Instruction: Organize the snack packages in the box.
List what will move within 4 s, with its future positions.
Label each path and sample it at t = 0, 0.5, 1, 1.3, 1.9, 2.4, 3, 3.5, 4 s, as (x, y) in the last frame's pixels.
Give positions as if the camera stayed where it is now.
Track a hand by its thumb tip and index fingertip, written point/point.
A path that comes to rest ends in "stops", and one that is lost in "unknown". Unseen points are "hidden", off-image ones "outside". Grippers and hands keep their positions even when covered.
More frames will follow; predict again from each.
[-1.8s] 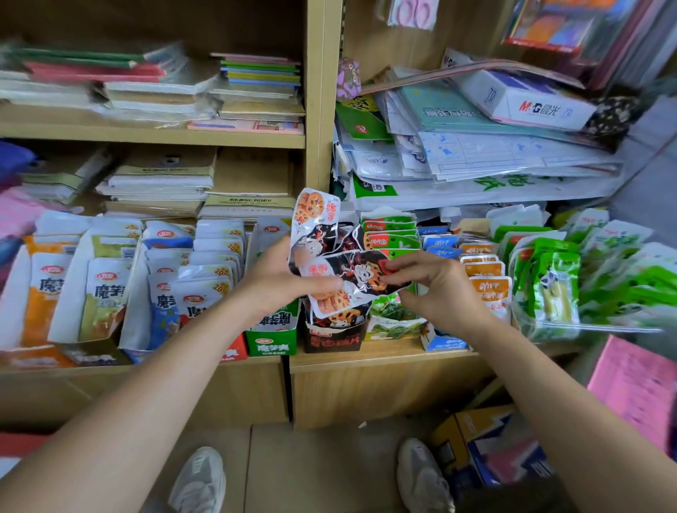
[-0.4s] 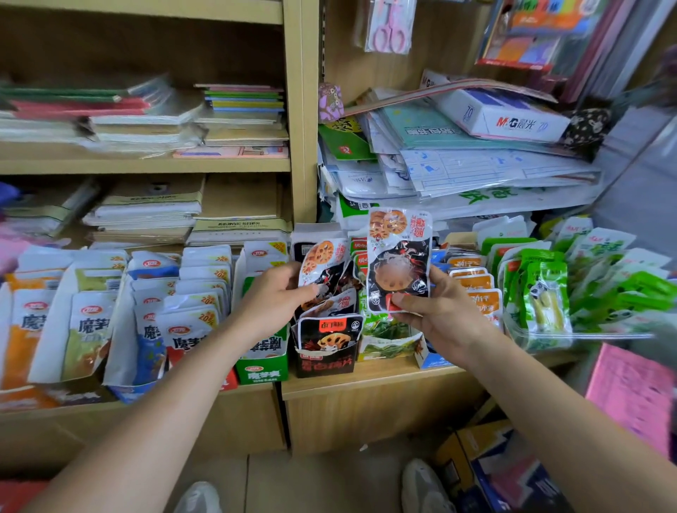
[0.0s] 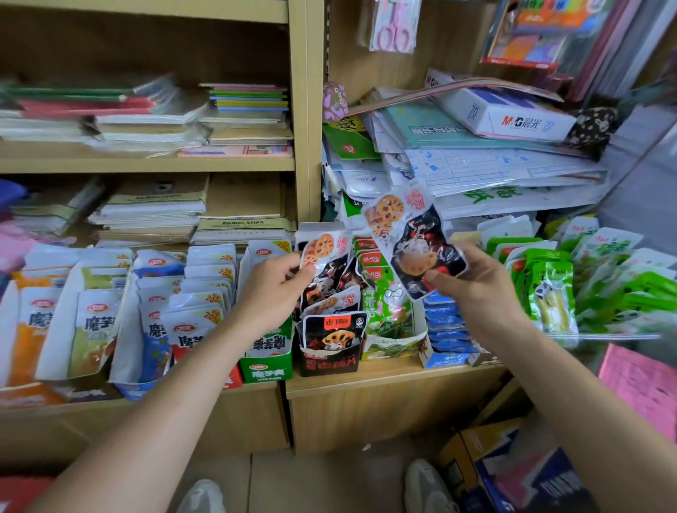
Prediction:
black lotus root snack packet: (413, 241) (386, 288) (347, 291) (333, 308) (333, 303) (333, 303) (333, 303) (333, 303) hidden
black lotus root snack packet: (323, 264) (327, 272) (313, 282) (320, 279) (315, 272) (309, 269) (372, 241) (357, 281) (342, 294)
left hand: (312, 266)/(314, 284) (306, 269)/(318, 269) (298, 265)/(315, 271) (298, 267)/(295, 286) (301, 265)/(308, 277) (289, 245)/(286, 264) (336, 281)/(331, 248) (325, 331)/(320, 249) (326, 319)/(325, 287)
right hand: (426, 277)/(429, 255) (410, 273)/(402, 263) (367, 272)/(353, 264) (349, 291)/(328, 292) (344, 320)/(344, 273) (350, 313)/(349, 293) (399, 234)/(404, 232) (366, 276)/(360, 269) (361, 292)/(350, 271)

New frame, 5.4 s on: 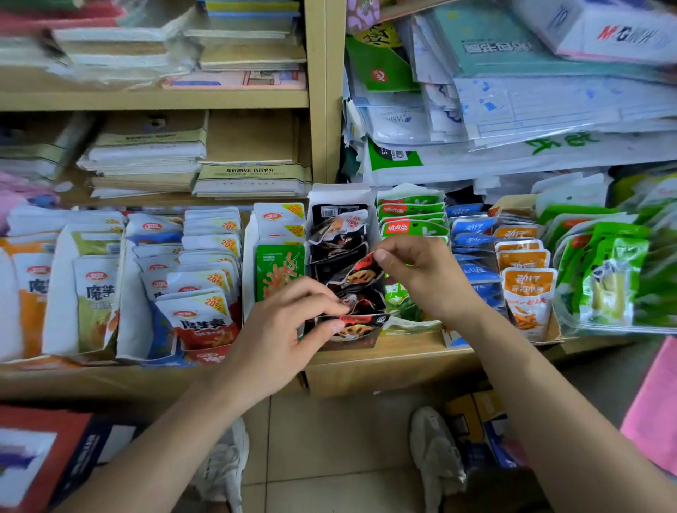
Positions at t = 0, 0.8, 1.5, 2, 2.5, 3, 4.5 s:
black lotus root snack packet: (360, 304) (342, 287) (341, 313) (342, 312) (343, 313) hidden hidden
black lotus root snack packet: (358, 275) (350, 265) (350, 276) (338, 269) (344, 276) (344, 287) hidden
left hand: (340, 318)/(346, 308) (319, 259)/(325, 271) (319, 287)/(328, 285) (317, 282)/(321, 280) (326, 291)/(330, 286) (341, 334)/(341, 293) (336, 252)/(334, 216)
right hand: (374, 251)/(372, 262) (382, 254)/(377, 259) (351, 327)/(355, 254) (358, 314)/(352, 265) (364, 302)/(359, 270) (366, 268)/(364, 244) (358, 288)/(353, 276)

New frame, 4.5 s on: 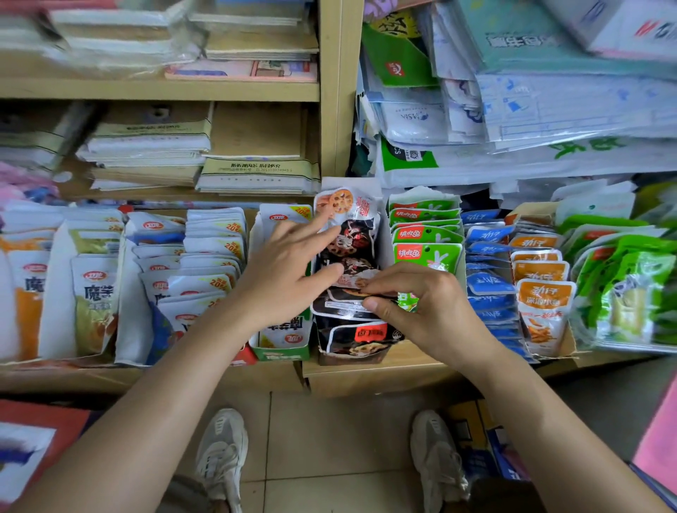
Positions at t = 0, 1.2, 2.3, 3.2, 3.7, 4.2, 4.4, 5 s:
black lotus root snack packet: (345, 225) (357, 238) (351, 229) (356, 232) (353, 256) (348, 260) (347, 254) hidden
bunch of black snack packets: (354, 312) (356, 305) (364, 311) (359, 301) (356, 330) (357, 335) (363, 335) (358, 283)
left hand: (345, 259)/(344, 220) (347, 221)/(337, 251) (355, 192)/(347, 183) (344, 228)/(341, 210) (343, 218)/(362, 183) (348, 234)/(355, 213) (347, 228)/(346, 212) (362, 299)/(355, 207)
right hand: (368, 299)/(363, 286) (366, 302)/(371, 264) (365, 327)/(358, 281) (366, 300)/(387, 253) (365, 341)/(361, 309) (361, 349)/(361, 313) (370, 349)/(369, 316) (365, 270)/(372, 226)

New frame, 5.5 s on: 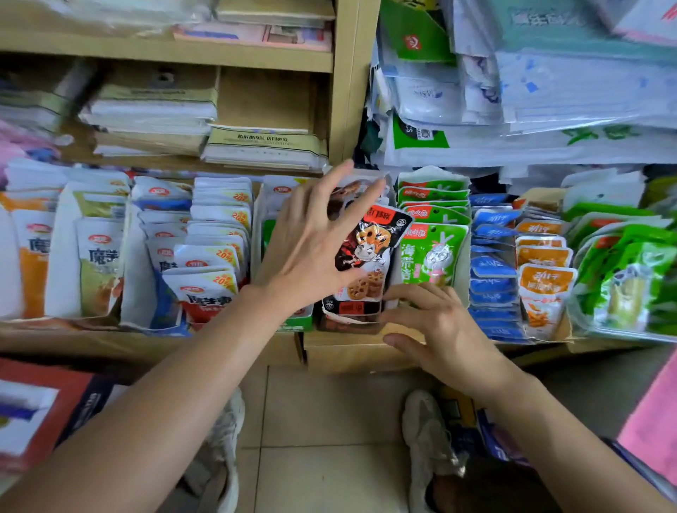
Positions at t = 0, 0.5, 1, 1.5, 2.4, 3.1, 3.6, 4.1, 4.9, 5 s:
bunch of black snack packets: (363, 261) (369, 288) (369, 298) (368, 296) (360, 296) (365, 299) (364, 312) (360, 284) (362, 289) (361, 297)
black lotus root snack packet: hidden (356, 209) (359, 211) (373, 217) (362, 224) (363, 237) (362, 240) (364, 217) (357, 206) (357, 206)
left hand: (366, 270)/(373, 179) (361, 304)/(381, 230) (334, 226)/(339, 205) (363, 217)/(366, 207) (349, 196)/(349, 190) (329, 217)/(327, 216) (359, 295)/(358, 291) (347, 244)/(342, 205) (344, 227)/(352, 182) (331, 217)/(339, 176)
right hand: (385, 339)/(380, 326) (395, 347)/(388, 332) (386, 280)/(407, 225) (383, 267)/(402, 207) (383, 271)/(387, 240) (397, 218)/(402, 228) (398, 208)/(403, 219) (393, 237)/(392, 236) (365, 270)/(386, 203) (385, 259)/(420, 191)

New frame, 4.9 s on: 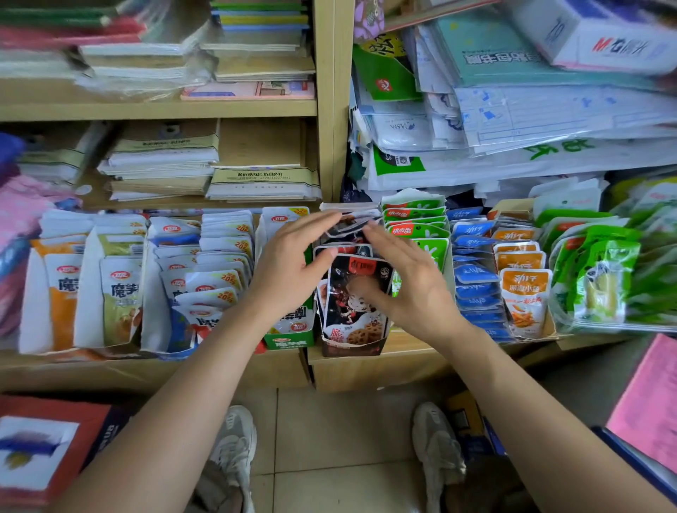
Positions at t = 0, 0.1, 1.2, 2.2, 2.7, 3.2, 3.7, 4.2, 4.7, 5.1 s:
bunch of black snack packets: (355, 300) (355, 308) (348, 305) (341, 318) stops
green konjac snack packet: (295, 315) (295, 315) (295, 315) (295, 315) (284, 286) (285, 235) (316, 209) (336, 198) (333, 201) (378, 194)
green konjac snack packet: hidden hidden hidden hidden hidden (277, 293) (277, 293) (296, 232) (316, 263) (300, 235)
left hand: (335, 247)/(339, 207) (322, 240)/(327, 203) (292, 277)/(304, 244) (210, 306)/(214, 282) (202, 315)/(206, 289) (207, 301)/(211, 275) (231, 238)/(221, 211) (258, 232)/(245, 194) (296, 253)/(311, 220) (290, 244)/(290, 225)
right hand: (356, 284)/(370, 224) (372, 272)/(398, 211) (336, 257)/(341, 222) (352, 225)/(335, 228) (279, 268)/(276, 233) (291, 217)/(296, 205) (325, 205)/(360, 208) (353, 217)/(354, 220) (358, 212)/(347, 214) (401, 208)/(403, 204)

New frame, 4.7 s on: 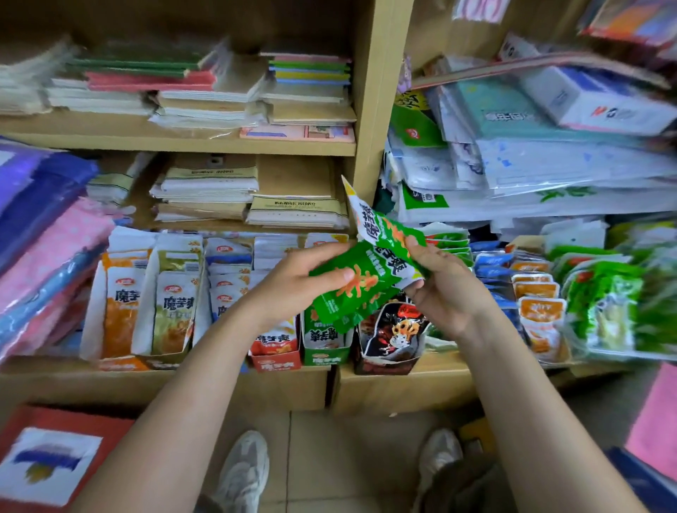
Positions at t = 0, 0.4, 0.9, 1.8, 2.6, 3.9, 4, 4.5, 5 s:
green konjac snack packet: (383, 231) (420, 226) (345, 239) (319, 312) (323, 316) (285, 353) stops
green konjac snack packet: (358, 285) (343, 259) (348, 263) (326, 270) (327, 273) hidden hidden hidden hidden
left hand: (351, 274)/(364, 246) (343, 266)/(342, 250) (341, 251)/(346, 231) (305, 267)/(309, 237) (283, 314)/(286, 265) (213, 315)/(209, 272) (230, 310)/(215, 257) (239, 306)/(224, 233) (205, 283)/(209, 237)
right hand: (408, 241)/(396, 242) (441, 239)/(443, 236) (353, 272)/(364, 261) (340, 272)/(333, 237) (326, 297)/(329, 271) (265, 317)/(268, 255) (262, 318)/(275, 249) (267, 324)/(259, 260) (249, 320)/(260, 266)

